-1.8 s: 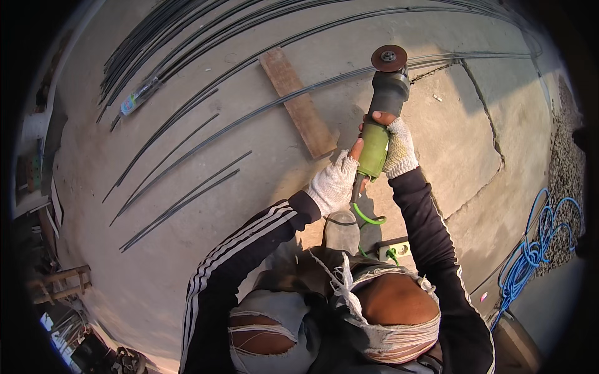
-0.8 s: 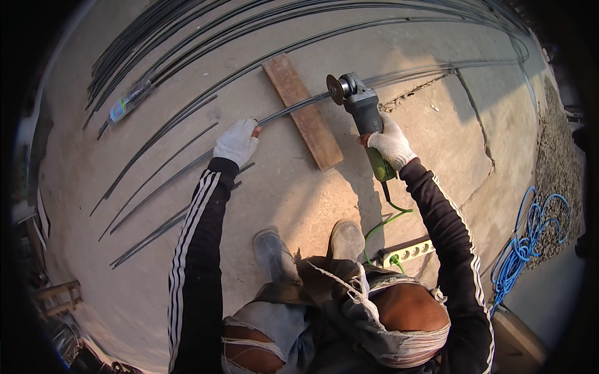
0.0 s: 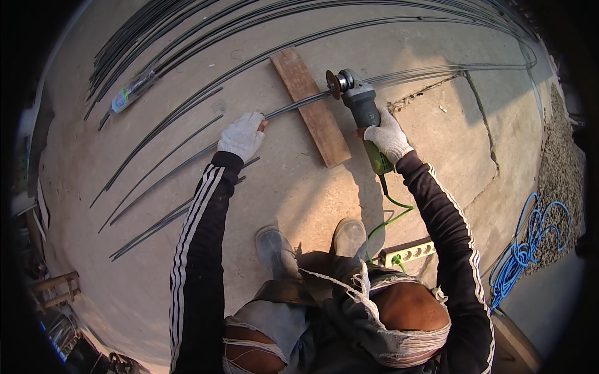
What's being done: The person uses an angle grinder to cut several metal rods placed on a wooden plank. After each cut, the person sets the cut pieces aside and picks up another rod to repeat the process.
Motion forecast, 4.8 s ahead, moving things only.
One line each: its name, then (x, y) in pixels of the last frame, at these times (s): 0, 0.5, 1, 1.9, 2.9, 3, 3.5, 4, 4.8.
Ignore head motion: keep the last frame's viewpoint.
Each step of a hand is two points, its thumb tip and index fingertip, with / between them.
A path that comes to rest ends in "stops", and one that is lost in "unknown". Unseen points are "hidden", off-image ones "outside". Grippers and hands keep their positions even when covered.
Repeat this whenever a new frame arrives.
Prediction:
green and grey angle grinder: (365, 116) (365, 116) (365, 116) (364, 117) (385, 145) (381, 145) (377, 142) stops
long doubled-over metal rod: (383, 78) (382, 77) (382, 77) (382, 78) (402, 90) (401, 94) (395, 97) (391, 98) (389, 99)
left hand: (263, 123)/(259, 121) (263, 123)/(258, 122) (263, 123)/(258, 122) (264, 124)/(259, 122) (262, 147)/(269, 130) (270, 153)/(272, 141) (273, 149)/(270, 144) stops
right hand: (362, 132)/(368, 120) (363, 133)/(368, 120) (364, 134)/(369, 120) (363, 135)/(370, 121) (377, 165)/(387, 147) (374, 164)/(385, 146) (371, 161)/(381, 144) stops

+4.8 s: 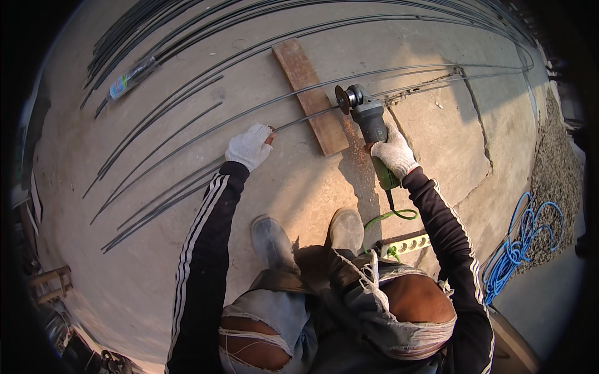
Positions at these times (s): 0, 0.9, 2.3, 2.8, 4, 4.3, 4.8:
long doubled-over metal rod: (387, 92) (388, 91) (390, 91) (390, 91) (390, 92) (391, 91) (412, 68)
left hand: (273, 137)/(268, 134) (273, 136)/(267, 133) (273, 135)/(266, 134) (273, 136)/(267, 131) (274, 134)/(268, 131) (273, 133)/(267, 129) (249, 136)/(246, 129)

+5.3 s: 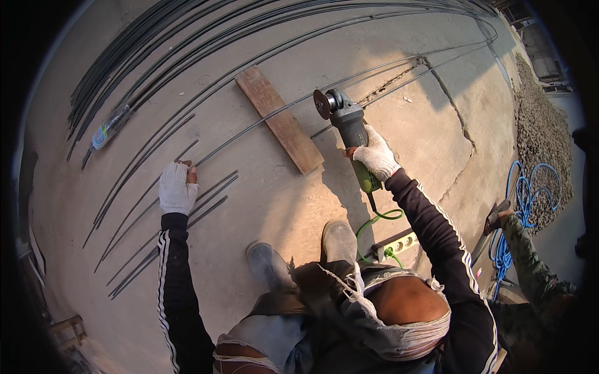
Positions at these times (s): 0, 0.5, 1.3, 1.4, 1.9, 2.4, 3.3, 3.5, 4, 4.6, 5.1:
green and grey angle grinder: (352, 133) (333, 121) (331, 118) (332, 117) (333, 119) (331, 116) (332, 118) (332, 116) (334, 120) (332, 120) (372, 121)
long doubled-over metal rod: (360, 75) (348, 78) (345, 79) (346, 79) (346, 78) (345, 78) (347, 79) (347, 78) (348, 77) (351, 80) (353, 93)
left hand: (193, 173)/(188, 167) (228, 143)/(224, 141) (232, 146)/(225, 141) (232, 146)/(225, 141) (231, 144)/(225, 144) (231, 144)/(226, 143) (232, 144)/(226, 144) (232, 145)/(226, 145) (232, 145)/(227, 143) (232, 143)/(225, 145) (202, 167)/(196, 164)
right hand: (346, 154)/(356, 128) (335, 139)/(337, 128) (335, 135)/(338, 123) (333, 133)/(337, 123) (336, 136)/(339, 125) (334, 132)/(336, 120) (335, 134)/(339, 124) (334, 132)/(338, 121) (337, 138)/(342, 127) (334, 137)/(339, 124) (365, 136)/(370, 125)

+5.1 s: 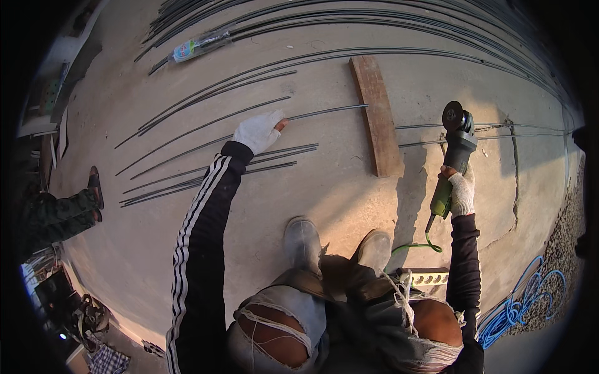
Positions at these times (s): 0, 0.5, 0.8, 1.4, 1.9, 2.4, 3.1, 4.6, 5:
green and grey angle grinder: (455, 159) (465, 183) (472, 194) (478, 211) (477, 211) (470, 211) (468, 208) (467, 194) (468, 195)
long doubled-over metal rod: (431, 125) (431, 125) (431, 125) (468, 123) (468, 129) (481, 131) (512, 126) (452, 116) (442, 118)
short cut metal rod: (239, 134) (218, 155) (234, 160) stops
left hand: (284, 124)/(279, 118) (238, 149)/(233, 145) (284, 118)/(283, 104) (420, 148)/(422, 126) (427, 144)/(428, 127) (425, 139)/(422, 130) (424, 127)/(424, 119) (343, 132)/(337, 125) (303, 142)/(303, 135)
right hand: (444, 169)/(450, 161) (456, 190)/(461, 182) (463, 198)/(467, 194) (469, 214)/(469, 213) (468, 213)/(465, 215) (461, 212)/(466, 209) (459, 208)/(464, 207) (461, 196)/(454, 196) (462, 196)/(455, 196)

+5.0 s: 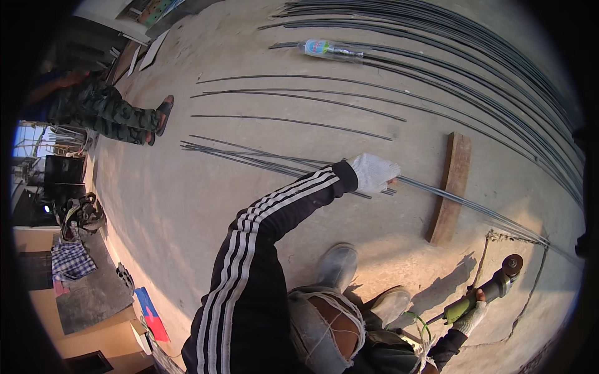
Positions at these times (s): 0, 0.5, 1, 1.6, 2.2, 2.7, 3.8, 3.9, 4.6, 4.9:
green and grey angle grinder: (487, 292) (481, 287) (483, 275) (483, 284) (484, 282) (484, 285) (481, 285) (482, 285) (483, 281) (485, 271)
long doubled-over metal rod: (501, 219) (493, 212) (522, 231) (499, 213) (486, 204) (471, 203) (488, 229) (489, 229) (501, 218) (502, 212)
left hand: (385, 184)/(389, 178) (347, 164)/(350, 155) (335, 148)/(338, 144) (327, 151)/(336, 144) (281, 134)/(283, 131) (231, 133)/(232, 130) (425, 211)/(424, 195) (429, 211)/(427, 196) (429, 188)/(426, 181) (434, 185)/(430, 179)
right hand: (482, 290)/(476, 287) (471, 288)/(474, 287) (472, 276)/(481, 272) (473, 284)/(480, 281) (473, 283)/(480, 279) (474, 284)/(481, 283) (471, 286)/(478, 283) (470, 287)/(478, 283) (472, 284)/(479, 281) (474, 275)/(482, 270)

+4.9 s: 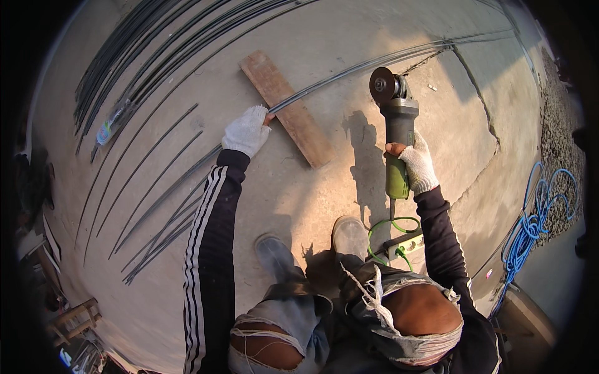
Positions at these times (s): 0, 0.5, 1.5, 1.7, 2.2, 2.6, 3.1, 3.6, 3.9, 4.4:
green and grey angle grinder: (399, 131) (355, 112) (349, 110) (349, 110) (349, 110) (351, 115) (353, 115) (375, 129) (377, 134) (370, 145)
long doubled-over metal rod: (360, 66) (368, 66) (362, 68) (362, 67) (362, 67) (362, 69) (364, 68) (378, 64) (387, 83) (385, 94)
left hand: (270, 119)/(263, 118) (274, 118)/(265, 118) (275, 116)/(266, 115) (275, 117)/(267, 115) (275, 116)/(266, 117) (277, 116)/(268, 116) (278, 117)/(269, 116) (264, 124)/(266, 115) (278, 148)/(276, 145) (291, 149)/(281, 152)
right hand: (389, 147)/(396, 133) (356, 133)/(356, 113) (348, 131)/(351, 113) (349, 131)/(352, 114) (354, 130)/(353, 112) (353, 135)/(357, 115) (354, 135)/(360, 115) (368, 150)/(374, 122) (370, 156)/(377, 127) (366, 166)/(375, 143)

